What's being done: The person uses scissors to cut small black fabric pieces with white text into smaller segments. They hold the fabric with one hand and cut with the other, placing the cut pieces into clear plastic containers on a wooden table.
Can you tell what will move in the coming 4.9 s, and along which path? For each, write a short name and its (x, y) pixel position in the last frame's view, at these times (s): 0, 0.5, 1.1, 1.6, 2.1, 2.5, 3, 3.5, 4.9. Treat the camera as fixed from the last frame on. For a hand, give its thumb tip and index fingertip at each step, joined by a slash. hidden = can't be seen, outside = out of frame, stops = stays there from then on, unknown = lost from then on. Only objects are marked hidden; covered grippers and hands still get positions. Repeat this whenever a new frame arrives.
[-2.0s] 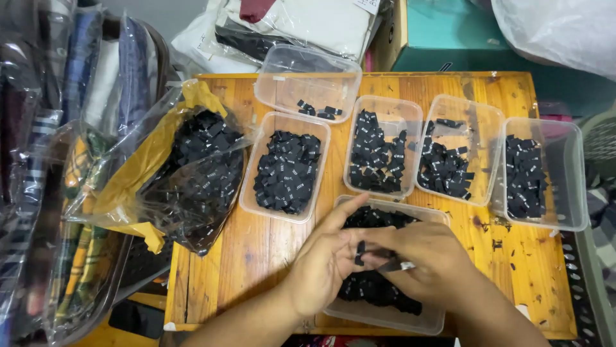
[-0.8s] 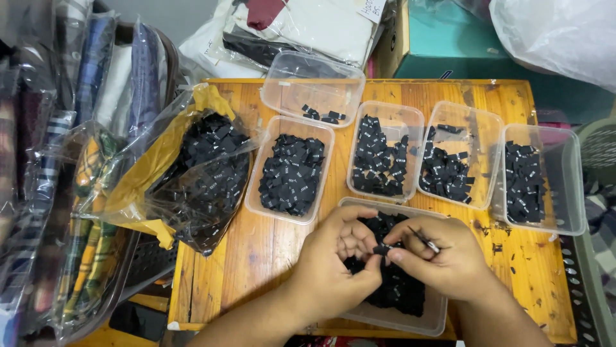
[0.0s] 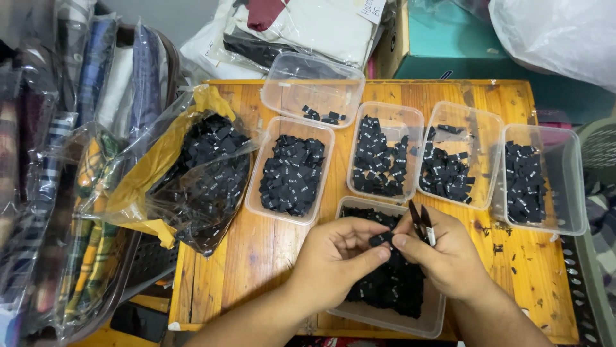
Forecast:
black thread snips with white handle: (424, 226) (404, 231) (380, 239) (378, 240) (377, 242) (376, 241) (379, 239) hidden (432, 241)
small black fabric label: (381, 238) (373, 229) (370, 230) (370, 231) (370, 232) (369, 233) (370, 231) (375, 234) (384, 241)
left hand: (389, 254)/(389, 230) (367, 233)/(367, 231) (367, 234)/(365, 237) (367, 234)/(365, 238) (367, 233)/(365, 239) (365, 235)/(363, 241) (366, 234)/(365, 240) (375, 240)/(374, 236) (383, 247)/(392, 237)
right hand: (393, 238)/(397, 243) (396, 235)/(389, 257) (390, 240)/(387, 267) (388, 243)/(384, 266) (385, 242)/(385, 265) (384, 242)/(385, 266) (391, 242)/(390, 268) (399, 239)/(382, 246) (393, 242)/(395, 239)

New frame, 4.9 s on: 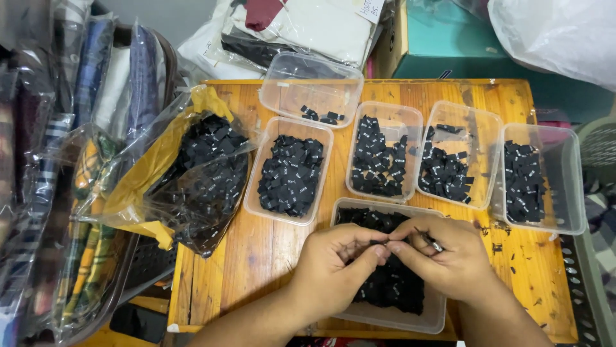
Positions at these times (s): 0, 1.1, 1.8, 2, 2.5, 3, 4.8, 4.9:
black thread snips with white handle: (431, 242) (473, 195) (418, 254) (430, 251) (423, 251) (432, 227) hidden hidden
small black fabric label: (383, 242) (438, 174) hidden hidden hidden hidden hidden hidden
left hand: (382, 248)/(392, 238) (335, 273)/(351, 272) (391, 250)/(388, 250) (383, 246)/(383, 240) (377, 241)/(382, 231) (372, 245)/(382, 236) (398, 270)/(415, 260) (400, 270)/(415, 261)
right hand: (392, 243)/(395, 239) (436, 183)/(450, 157) (390, 257)/(379, 243) (397, 251)/(394, 249) (386, 260)/(383, 236) (402, 240)/(400, 240) unknown

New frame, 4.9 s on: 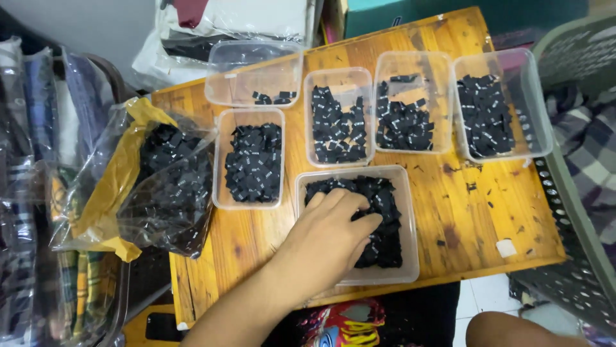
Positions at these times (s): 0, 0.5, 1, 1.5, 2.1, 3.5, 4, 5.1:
black thread snips with white handle: hidden (503, 260) (500, 251) (437, 240) (416, 237) (421, 234) (409, 220) (373, 233)
small black fabric label: hidden hidden hidden (397, 248) (374, 244) (373, 237) (368, 228) (361, 222)
left hand: (362, 235)/(374, 223) (367, 212)/(375, 215) (366, 209)/(375, 214) (375, 234)/(380, 238) (345, 230)/(356, 236) (363, 236)/(362, 235) (363, 233)/(358, 217) (361, 224)/(341, 201)
right hand: outside/(605, 302) (463, 249)/(480, 262) (461, 241)/(478, 255) (412, 252)/(398, 239) (388, 250)/(377, 238) (385, 240)/(384, 234) (415, 221)/(379, 229) (379, 245)/(365, 258)

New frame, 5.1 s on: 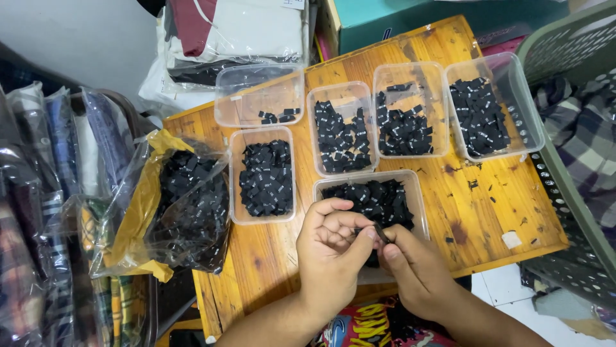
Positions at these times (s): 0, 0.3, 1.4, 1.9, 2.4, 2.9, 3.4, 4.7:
black thread snips with white handle: (383, 235) (382, 234) (416, 220) (414, 214) (413, 213) (448, 147) (444, 212) (418, 224)
small black fabric label: (372, 227) (372, 226) (381, 226) (382, 221) (378, 220) (425, 145) hidden hidden
left hand: (372, 229)/(352, 209) (370, 228)/(352, 208) (376, 230)/(364, 213) (367, 217)/(354, 201) (375, 222)/(361, 202) (334, 196)/(334, 192) (340, 216)/(351, 217) (357, 224)/(359, 207)
right hand: (389, 246)/(378, 258) (389, 247)/(377, 253) (388, 227)/(388, 228) (389, 225)/(387, 219) (385, 221)/(388, 222) (427, 153)/(429, 145) (410, 211)/(438, 219) (376, 242)/(403, 238)

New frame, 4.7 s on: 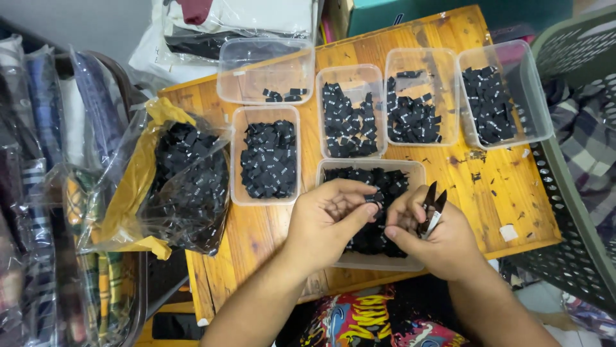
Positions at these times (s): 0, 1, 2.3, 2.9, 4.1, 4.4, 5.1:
black thread snips with white handle: (432, 210) (434, 195) (381, 221) (378, 220) stops
left hand: (372, 207)/(375, 190) (379, 223)/(375, 184) (361, 206)/(350, 187) (362, 208)/(351, 191) stops
right hand: (387, 227)/(416, 224) (385, 212)/(415, 210) (388, 223)/(376, 244) (384, 223)/(379, 246) (380, 222)/(378, 246) stops

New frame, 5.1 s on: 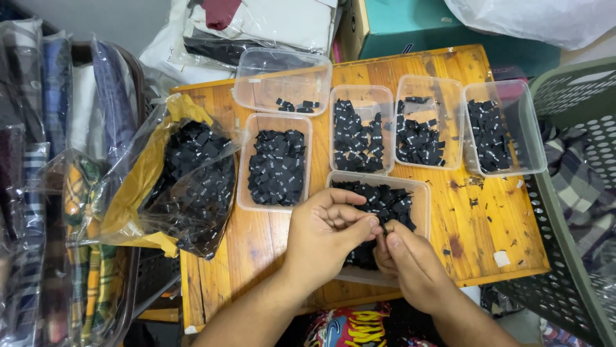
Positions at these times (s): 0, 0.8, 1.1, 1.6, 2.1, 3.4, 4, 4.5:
black thread snips with white handle: (386, 232) (430, 222) (474, 160) (484, 166) (312, 176) (407, 216) (393, 204) (453, 203)
small black fabric label: (380, 220) (399, 226) (445, 165) (447, 168) hidden hidden hidden hidden
small black fabric label: hidden hidden hidden hidden hidden hidden (367, 202) (406, 227)
left hand: (376, 220)/(365, 205) (392, 233)/(386, 210) (361, 193)/(364, 190) (359, 188)/(360, 188) (191, 184)/(193, 179) (309, 174)/(311, 172) (314, 173)/(318, 172) (380, 233)/(383, 206)
right hand: (390, 235)/(388, 260) (403, 227)/(402, 235) (450, 167)/(449, 167) (455, 169)/(456, 170) (298, 183)/(307, 188) (376, 217)/(384, 210) (366, 206)/(373, 203) (412, 221)/(441, 222)

